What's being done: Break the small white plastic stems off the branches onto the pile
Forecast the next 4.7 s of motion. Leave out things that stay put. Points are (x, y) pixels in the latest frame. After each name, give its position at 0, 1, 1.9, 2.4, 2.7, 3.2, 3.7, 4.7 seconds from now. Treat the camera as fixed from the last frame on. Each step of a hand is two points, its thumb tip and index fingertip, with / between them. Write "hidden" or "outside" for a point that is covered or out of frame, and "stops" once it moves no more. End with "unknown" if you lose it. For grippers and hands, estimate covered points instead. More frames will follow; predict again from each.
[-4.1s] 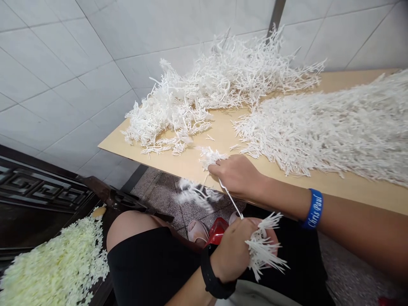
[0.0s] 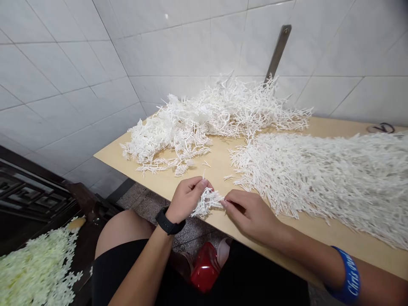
white plastic branch with stems: (207, 201) (209, 201) (208, 198) (209, 201) (203, 192) (212, 202) (200, 183) (214, 202)
left hand: (207, 178)/(210, 190) (208, 179)/(204, 194) (202, 175)/(194, 190) (207, 180)/(207, 191) (198, 172)/(193, 187) (213, 182)/(207, 197) (194, 172)/(194, 185) (210, 181)/(204, 197)
right hand: (224, 202)/(233, 216) (221, 202)/(231, 215) (226, 204)/(235, 219) (223, 195)/(226, 202) (234, 199)/(235, 211) (218, 200)/(221, 196) (232, 201)/(239, 216) (220, 200)/(232, 214)

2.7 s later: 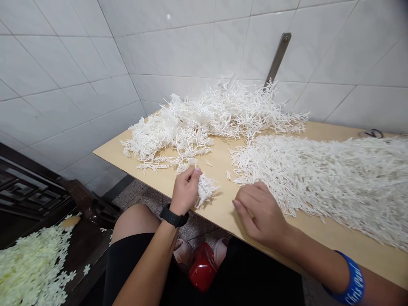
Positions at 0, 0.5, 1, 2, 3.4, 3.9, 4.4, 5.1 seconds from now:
white plastic branch with stems: (205, 189) (215, 199) (203, 181) (216, 199) (206, 190) (209, 192) (203, 181) (208, 187)
left hand: (200, 169)/(196, 184) (215, 179)/(209, 194) (197, 170)/(196, 182) (212, 179)/(206, 194) (201, 172)/(197, 186) (202, 172)/(198, 187) (198, 170)/(199, 180) (222, 188)/(222, 174)
right hand: (236, 196)/(237, 207) (220, 196)/(223, 193) (234, 197)/(240, 211) (222, 197)/(234, 210) (241, 185)/(234, 186) (220, 205)/(226, 216) (241, 179)/(241, 187) (236, 187)/(234, 197)

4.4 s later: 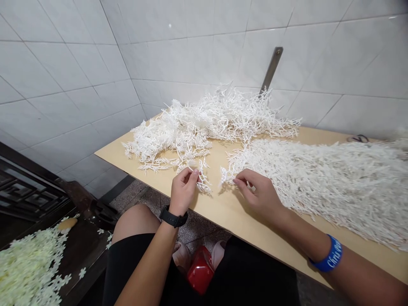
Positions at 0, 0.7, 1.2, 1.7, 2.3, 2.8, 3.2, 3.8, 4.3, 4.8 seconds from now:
white plastic branch with stems: (202, 180) (209, 184) (215, 188) stops
small white plastic sprig: hidden hidden (183, 177) (210, 196) (159, 172) (198, 186) (208, 192) (213, 187) (233, 196) (258, 206)
left hand: (198, 171)/(199, 181) (220, 188)/(220, 175) (190, 174)/(191, 174) (220, 191)/(220, 198) (176, 166)/(179, 173) (209, 179)/(210, 186) (211, 181)/(212, 186) (227, 189)/(216, 188) (228, 185)/(237, 190) (220, 163)/(220, 161)
right hand: (237, 180)/(238, 187) (233, 187)/(231, 196) (248, 175)/(241, 177) (221, 199)/(231, 202) (235, 191)/(247, 206) (249, 170)/(253, 179) (230, 198)/(239, 212) (252, 173)/(242, 166) (237, 196)/(246, 208) (262, 207)/(273, 224)

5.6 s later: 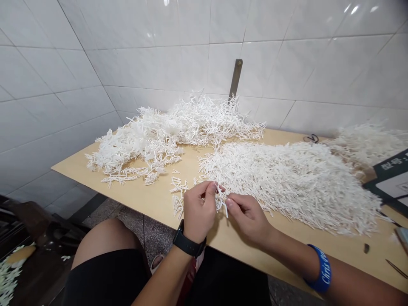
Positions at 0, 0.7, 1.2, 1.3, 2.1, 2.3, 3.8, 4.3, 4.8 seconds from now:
white plastic branch with stems: (178, 197) (178, 197) (178, 197) (178, 197) (178, 197) (178, 197) (178, 197) (178, 197) (169, 201)
small white plastic sprig: (221, 201) (226, 203) (219, 192) (218, 190) (208, 174) (211, 177) (217, 189) (238, 184) (216, 123)
left hand: (216, 183)/(224, 192) (225, 182)/(235, 191) (215, 172)/(225, 173) (219, 174)/(231, 174) (205, 164)/(210, 167) (210, 168)/(216, 172) (218, 178)/(226, 184) (229, 170)/(232, 173) (185, 184)/(187, 177)
right hand: (226, 201)/(237, 218) (226, 201)/(239, 217) (235, 187)/(238, 204) (235, 187)/(239, 204) (238, 187)/(235, 199) (239, 182)/(234, 187) (215, 192)/(223, 208) (238, 181)/(241, 193) (215, 124)/(231, 142)

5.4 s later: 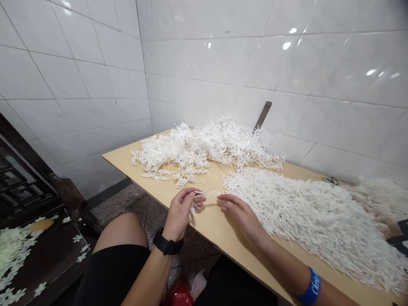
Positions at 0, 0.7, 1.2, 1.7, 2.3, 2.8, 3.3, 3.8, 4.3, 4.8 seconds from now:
white plastic branch with stems: (195, 205) (208, 219) (190, 228) (202, 205) (211, 208) (212, 212) (207, 216) (187, 206) (195, 209) (209, 217)
left hand: (196, 191)/(198, 191) (207, 212)/(210, 211) (191, 208)/(190, 222) (198, 202)/(198, 201) (209, 206)/(205, 214) (212, 213)/(221, 207) (211, 202)/(217, 211) (187, 185)/(193, 188) (195, 190)/(203, 185) (209, 199)/(216, 208)
right hand: (224, 203)/(219, 200) (209, 216)/(212, 221) (211, 222)/(225, 239) (230, 192)/(228, 208) (214, 206)/(215, 209) (214, 215)/(211, 227) (209, 219)/(217, 237) (227, 203)/(217, 200) (232, 201)/(223, 199) (210, 220)/(219, 239)

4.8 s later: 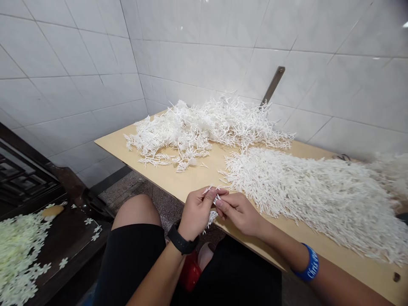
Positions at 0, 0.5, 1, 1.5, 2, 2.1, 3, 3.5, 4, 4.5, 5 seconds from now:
white plastic branch with stems: (214, 204) (194, 194) (198, 197) (215, 199) (187, 186) (194, 184) (193, 184) (206, 193) (185, 179) (208, 212) (208, 153)
left hand: (213, 184)/(220, 193) (195, 173)/(205, 174) (195, 174)/(208, 170) (222, 192)/(226, 181) (189, 170)/(198, 174) (191, 171)/(202, 171) (190, 171)/(200, 170) (209, 180)/(217, 186) (192, 179)/(196, 175) (205, 219)/(211, 232) (180, 201)/(190, 208)
right hand: (215, 206)/(224, 224) (239, 184)/(229, 178) (230, 182)/(232, 192) (216, 194)/(224, 212) (225, 195)/(218, 199) (236, 189)/(223, 178) (229, 191)/(219, 192) (207, 210)/(214, 226) (247, 185)/(233, 169) (216, 220)/(206, 232) (201, 151)/(206, 153)

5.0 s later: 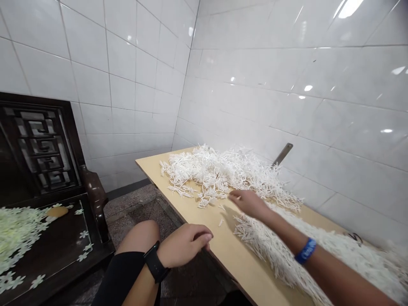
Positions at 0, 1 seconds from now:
left hand: (212, 234)/(216, 243) (228, 199)/(229, 203)
right hand: (228, 193)/(229, 195) (231, 204)/(227, 206)

